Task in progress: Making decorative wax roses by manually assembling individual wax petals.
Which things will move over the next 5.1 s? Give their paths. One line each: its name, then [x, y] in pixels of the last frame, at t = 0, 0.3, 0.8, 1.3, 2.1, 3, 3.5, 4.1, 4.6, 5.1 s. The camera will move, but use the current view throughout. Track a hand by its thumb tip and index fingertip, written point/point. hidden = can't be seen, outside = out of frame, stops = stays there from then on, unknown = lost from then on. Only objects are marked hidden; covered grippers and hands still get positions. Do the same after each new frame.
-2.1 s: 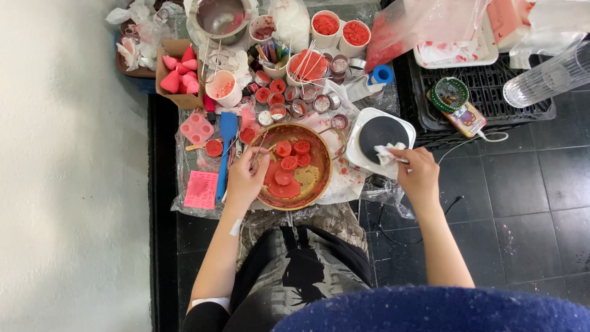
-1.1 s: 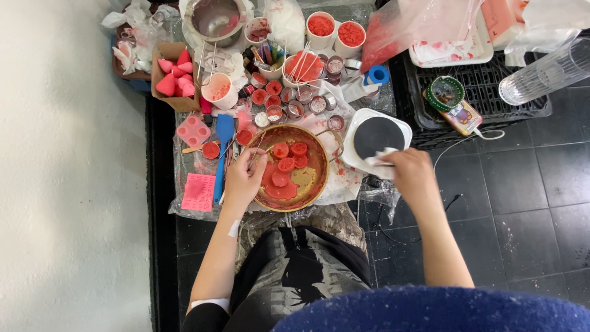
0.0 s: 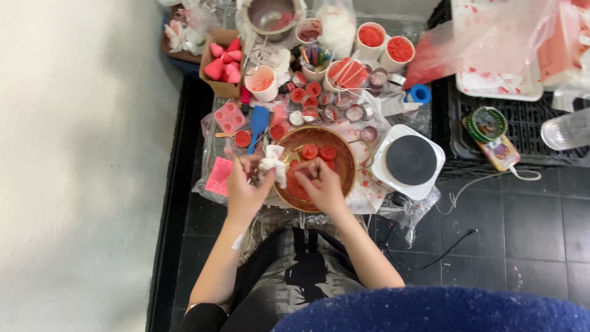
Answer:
crumpled white tissue: [273, 163] [227, 145] [240, 142] [233, 141] stops
metal tealight cup with red wax: [277, 132] [277, 132] [277, 132] [277, 132] [271, 132] [296, 159] [292, 159] [301, 160] [306, 172] [292, 169]
small metal tweezers: [363, 168] [335, 167] [315, 176] [326, 167] [335, 164] hidden hidden hidden hidden hidden
left hand: [274, 171]/[252, 169] [234, 149]/[215, 149] [238, 143]/[222, 130] [274, 185]/[253, 184] [275, 141]/[264, 126] [289, 167]/[273, 160] [280, 158]/[285, 156] [295, 170]/[296, 155] [307, 184]/[286, 175] [299, 182]/[289, 161]
right hand: [299, 174]/[315, 176] [329, 170]/[325, 175] [315, 185]/[320, 186] [322, 176]/[327, 176] [332, 166]/[335, 173] [310, 171]/[311, 155] [322, 169]/[328, 177] [318, 170]/[315, 162] [316, 168]/[316, 164] [299, 178]/[300, 157]

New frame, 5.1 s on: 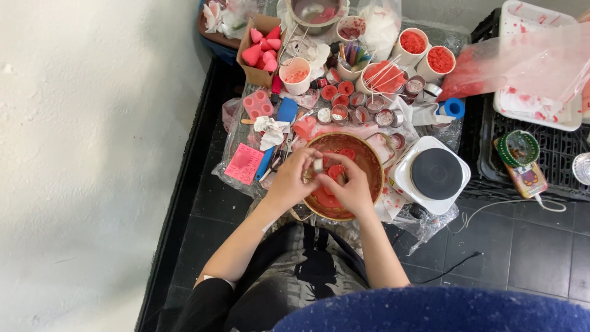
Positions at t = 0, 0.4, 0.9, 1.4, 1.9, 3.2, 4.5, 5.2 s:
crumpled white tissue: [271, 131] [279, 132] [322, 157] [328, 161] [318, 156] [336, 179] [304, 158] [296, 146]
metal tealight cup with red wax: [318, 165] [334, 163] [336, 164] [340, 170] [329, 176] [354, 171] [456, 166] [452, 176]
left hand: [323, 179]/[317, 156] [292, 146]/[279, 121] [319, 158]/[307, 155] [326, 166]/[309, 166] [322, 157]/[311, 160] [341, 185]/[324, 175] [307, 166]/[298, 156] [294, 156]/[279, 148]
right hand: [324, 175]/[327, 155] [334, 171]/[337, 155] [334, 175]/[341, 156] [330, 177]/[339, 160] [324, 188]/[331, 170] [368, 167]/[346, 160] [441, 167]/[465, 154] [363, 166]/[359, 159]

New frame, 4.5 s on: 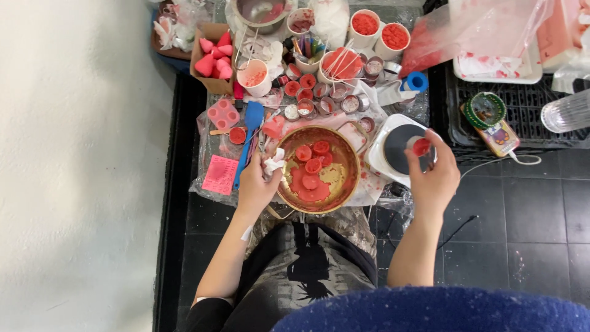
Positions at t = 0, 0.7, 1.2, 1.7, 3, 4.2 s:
crumpled white tissue: [274, 162] [266, 151] [268, 147] stops
metal tealight cup with red wax: [420, 147] [417, 159] stops
metal tealight cup with red wax: [238, 136] [238, 136] hidden hidden [311, 165] [297, 163]
left hand: [281, 169]/[269, 161] [267, 161]/[251, 156] [245, 141]/[240, 130] [251, 139]/[236, 127] [297, 161]/[285, 164] [302, 178]/[296, 155]
right hand: [409, 149]/[429, 132] [334, 160]/[329, 154] [320, 164]/[316, 156] [311, 172]/[311, 164] [307, 178]/[310, 151] [304, 175]/[310, 151]

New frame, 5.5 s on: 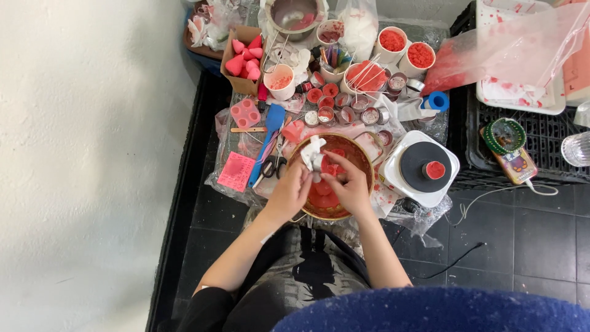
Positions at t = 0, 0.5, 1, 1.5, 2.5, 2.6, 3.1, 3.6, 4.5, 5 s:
crumpled white tissue: [313, 153] [316, 166] [274, 141] [274, 141] [307, 97] stops
metal tealight cup with red wax: [325, 167] [328, 175] [414, 155] [424, 162] [418, 163] stops
pink wax heart: hidden hidden hidden hidden hidden hidden hidden [228, 168] [235, 148] [225, 156]
left hand: [310, 180]/[304, 174] [312, 183]/[310, 179] [284, 157]/[272, 161] [274, 156]/[266, 150] [274, 156]/[271, 156] [275, 159]/[271, 156] [241, 181]/[221, 158] [236, 174]/[229, 157] [246, 155]/[232, 141] [238, 160]/[224, 147]
right hand: [324, 178]/[327, 156] [322, 183]/[327, 165] [409, 167]/[422, 147] [416, 176]/[435, 153] [318, 145]/[322, 138] [316, 132]/[313, 128] [303, 129]/[300, 130] [301, 128]/[305, 123] [336, 163]/[326, 144] [288, 143]/[288, 136]

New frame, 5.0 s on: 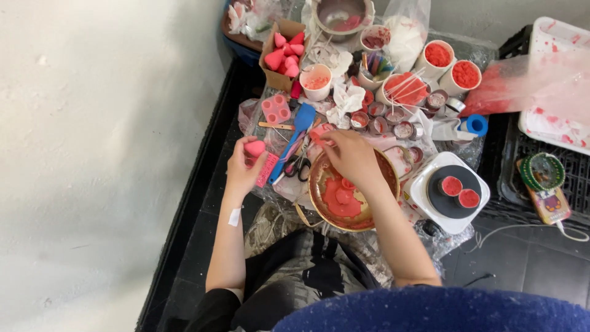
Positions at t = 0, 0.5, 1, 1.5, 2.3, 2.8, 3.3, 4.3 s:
pink wax heart: [254, 148] [260, 148] [272, 150] [312, 158] [321, 158] [326, 161] [330, 160] [331, 157]
thin white candle wick: [280, 136] [285, 133] [291, 130] [326, 166] [337, 166] [340, 171] [344, 168] [343, 163]
left hand: [267, 154]/[255, 138] [267, 158]/[261, 139] [269, 156]/[273, 139] [307, 163]/[317, 147] [326, 174]/[325, 148] [330, 177]/[330, 151] [331, 176]/[333, 152] [326, 166]/[334, 142]
right hand: [323, 146]/[324, 139] [289, 132]/[290, 134] [292, 136]/[296, 130] [334, 173]/[340, 170] [344, 171]/[349, 167] [341, 173]/[343, 168] [346, 171]/[350, 169] [347, 171]/[351, 167]

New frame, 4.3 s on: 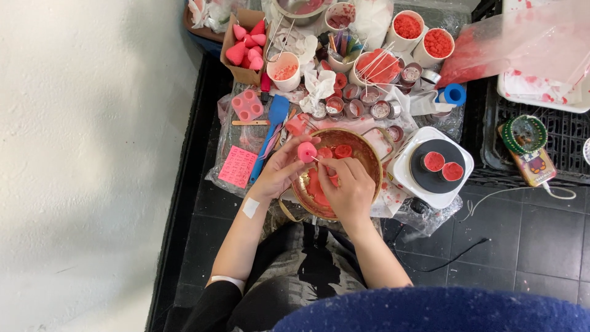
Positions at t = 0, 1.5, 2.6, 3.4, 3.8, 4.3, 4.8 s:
pink wax heart: [307, 152] [316, 157] [318, 164] [321, 165] [323, 163] [322, 163] [319, 160]
left hand: [303, 163]/[309, 137] [318, 170]/[314, 146] [319, 175]/[318, 152] [322, 176]/[320, 154] [324, 176]/[321, 152] [324, 174]/[321, 152] [321, 172]/[317, 149]

